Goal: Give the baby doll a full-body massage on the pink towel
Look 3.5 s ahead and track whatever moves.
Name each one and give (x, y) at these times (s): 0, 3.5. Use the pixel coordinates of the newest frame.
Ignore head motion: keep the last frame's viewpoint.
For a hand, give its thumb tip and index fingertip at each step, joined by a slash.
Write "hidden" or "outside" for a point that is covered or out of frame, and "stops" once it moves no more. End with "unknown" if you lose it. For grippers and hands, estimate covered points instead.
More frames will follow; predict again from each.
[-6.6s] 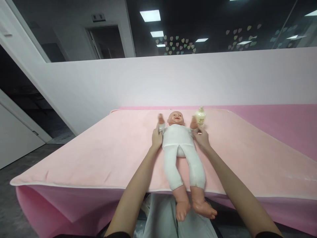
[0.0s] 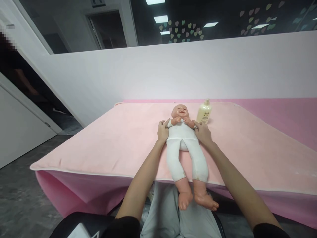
right hand: (197, 129)/(193, 121) (208, 123)/(210, 121)

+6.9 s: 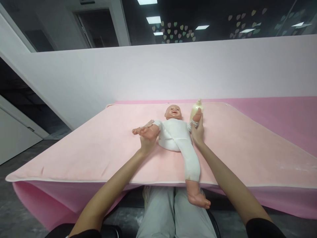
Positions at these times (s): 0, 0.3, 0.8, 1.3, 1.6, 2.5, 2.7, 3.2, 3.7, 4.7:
left hand: (157, 131)/(152, 125) (167, 136)/(163, 127) (176, 160)/(178, 159) (171, 147)/(175, 140) (157, 134)/(158, 132) (160, 121)/(156, 115) (162, 121)/(161, 117) (163, 122)/(160, 119) (160, 129)/(158, 127) (161, 123)/(160, 126)
right hand: (192, 124)/(202, 113) (188, 126)/(192, 114) (189, 126)/(193, 114) (187, 127)/(188, 120) (188, 126)/(189, 117) (187, 126)/(184, 120) (186, 124)/(185, 123) (185, 123)/(184, 123) (193, 131)/(193, 132) (186, 125)/(185, 124)

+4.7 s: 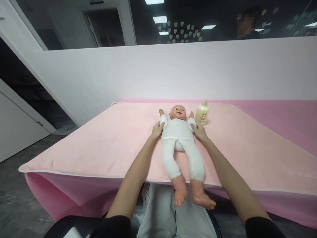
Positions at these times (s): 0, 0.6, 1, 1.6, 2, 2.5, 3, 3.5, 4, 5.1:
left hand: (165, 122)/(165, 126) (163, 129)/(164, 124) (164, 124)/(165, 122) (165, 124)/(165, 125) (162, 129)/(163, 126) (165, 124)/(165, 126) (165, 123)/(165, 125) (162, 128)/(164, 125) (165, 124)/(165, 126) (166, 127)/(166, 124)
right hand: (191, 125)/(190, 125) (195, 130)/(193, 128) (193, 128)/(191, 126) (191, 127)/(190, 125) (195, 131)/(193, 130) (191, 127)/(190, 127) (190, 127)/(190, 126) (194, 129)/(192, 128) (191, 126)/(191, 127) (192, 130)/(190, 127)

